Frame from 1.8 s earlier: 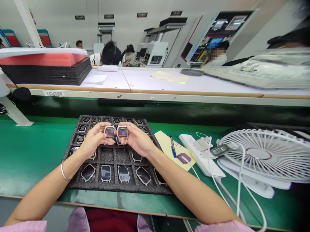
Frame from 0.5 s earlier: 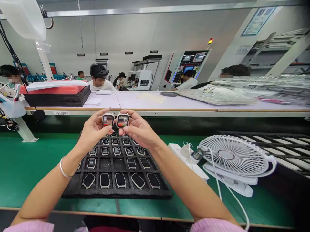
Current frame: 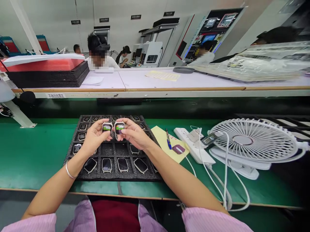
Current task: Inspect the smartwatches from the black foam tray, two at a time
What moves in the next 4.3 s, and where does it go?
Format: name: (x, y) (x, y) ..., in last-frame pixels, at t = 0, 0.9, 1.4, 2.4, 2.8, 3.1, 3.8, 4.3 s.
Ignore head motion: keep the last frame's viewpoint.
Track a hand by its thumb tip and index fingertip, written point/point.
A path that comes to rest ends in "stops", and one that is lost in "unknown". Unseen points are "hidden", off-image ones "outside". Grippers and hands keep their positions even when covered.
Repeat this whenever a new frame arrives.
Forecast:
silver smartwatch: (107, 128) (108, 131) (108, 130) (106, 130) (105, 134) (108, 133) (108, 141) (108, 147)
silver smartwatch: (120, 128) (120, 130) (120, 130) (124, 127) (121, 130) (119, 132) (123, 149) (123, 149)
silver smartwatch: (134, 148) (134, 148) (134, 148) (134, 148) (134, 148) (134, 148) (134, 148) (140, 147)
left hand: (112, 132)/(108, 120) (111, 132)/(110, 123) (110, 131)/(109, 123) (106, 130)/(106, 124) (111, 134)/(108, 127) (113, 140)/(109, 126) (124, 148)/(123, 142) (140, 152)/(137, 148)
right hand: (120, 132)/(117, 122) (119, 132)/(118, 125) (121, 130)/(118, 124) (122, 127)/(123, 122) (121, 133)/(119, 124) (118, 141)/(117, 125) (138, 136)/(134, 134) (148, 149)/(152, 148)

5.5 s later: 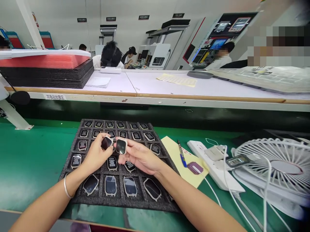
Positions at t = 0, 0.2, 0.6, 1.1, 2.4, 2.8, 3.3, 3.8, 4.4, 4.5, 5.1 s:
silver smartwatch: (106, 143) (106, 144) (105, 144) (105, 142) (106, 143) (106, 144) (109, 141) (110, 141) (123, 156) (124, 158) (133, 161)
silver smartwatch: (121, 147) (120, 148) (121, 146) (120, 147) (120, 148) (120, 148) (122, 146) (124, 143) (147, 163) stops
left hand: (111, 147)/(110, 138) (112, 147)/(110, 139) (110, 147)/(109, 138) (110, 146)/(108, 136) (110, 147)/(109, 136) (112, 148)/(109, 137) (114, 148)/(109, 130) (112, 149)/(109, 131) (124, 165)/(124, 149) (125, 167)/(125, 151) (127, 169)/(129, 147)
right hand: (125, 148)/(115, 139) (125, 149)/(114, 141) (125, 148)/(116, 139) (124, 150)/(116, 140) (125, 152)/(116, 140) (124, 151)/(116, 140) (125, 149)/(117, 138) (126, 147)/(120, 134) (148, 171)/(140, 155) (146, 171)/(137, 154) (137, 159)/(133, 156)

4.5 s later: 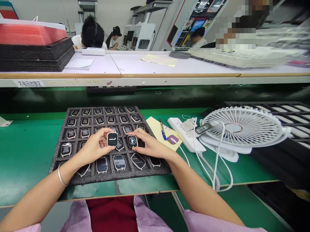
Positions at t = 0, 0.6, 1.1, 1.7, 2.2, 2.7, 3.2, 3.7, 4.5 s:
silver smartwatch: (112, 139) (120, 140) (144, 118) (144, 122) (145, 122) (142, 124) (108, 134) (106, 135) (101, 130)
silver smartwatch: (132, 141) (133, 141) (134, 141) (134, 141) (134, 141) (134, 141) (134, 141) (134, 143) (120, 121)
left hand: (113, 147)/(113, 134) (116, 149)/(116, 129) (113, 145)/(115, 130) (113, 144)/(116, 134) (113, 146)/(117, 137) (113, 143)/(115, 136) (112, 132)/(104, 135) (110, 131)/(107, 134) (102, 130)/(101, 121)
right hand: (133, 148)/(125, 135) (123, 138)/(120, 136) (147, 117)/(144, 118) (146, 121)/(142, 115) (149, 123)/(144, 114) (146, 122)/(140, 116) (129, 135)/(125, 131) (133, 145)/(134, 139) (116, 120)/(118, 119)

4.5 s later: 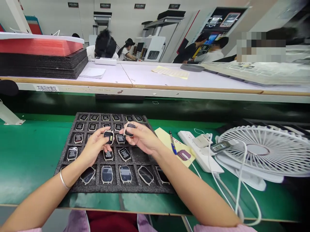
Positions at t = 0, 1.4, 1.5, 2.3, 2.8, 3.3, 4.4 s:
silver smartwatch: (129, 130) (121, 140) stops
left hand: (111, 137)/(110, 128) (111, 141)/(109, 131) (110, 141)/(110, 132) (111, 143)/(111, 132) (112, 144)/(112, 132) (112, 144)/(112, 132) (115, 141)/(111, 130)
right hand: (126, 129)/(127, 128) (123, 144)/(116, 135) (124, 145)/(117, 135) (127, 146)/(118, 136) (127, 146)/(118, 136) (128, 146)/(118, 137) (126, 141)/(118, 133)

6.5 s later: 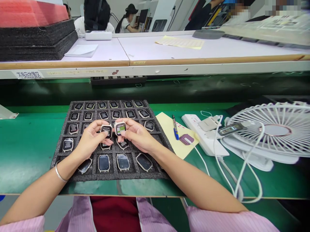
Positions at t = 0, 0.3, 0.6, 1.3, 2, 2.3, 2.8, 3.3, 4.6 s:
silver smartwatch: (106, 131) (106, 131) (108, 131) (108, 132) (107, 131) (107, 129) (96, 139) (45, 184) (103, 125)
silver smartwatch: (120, 129) (120, 128) (121, 129) (122, 130) (121, 130) (121, 128) (118, 143) hidden (120, 125)
right hand: (119, 133)/(116, 122) (120, 133)/(115, 119) (119, 130)/(116, 123) (119, 132)/(118, 125) (119, 132)/(116, 124) (120, 133)/(117, 122) (124, 159)/(112, 129) unknown

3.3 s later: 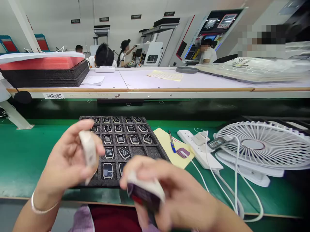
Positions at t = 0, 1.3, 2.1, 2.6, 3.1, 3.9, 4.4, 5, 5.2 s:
silver smartwatch: (89, 151) (110, 134) (109, 134) (109, 135) (109, 135) (109, 136) (113, 138) stops
left hand: (97, 169)/(91, 126) (112, 139)/(110, 126) (114, 141)/(110, 125) (112, 141)/(110, 126) (113, 142)/(110, 127) (115, 141)/(110, 128) (113, 140)/(112, 129) stops

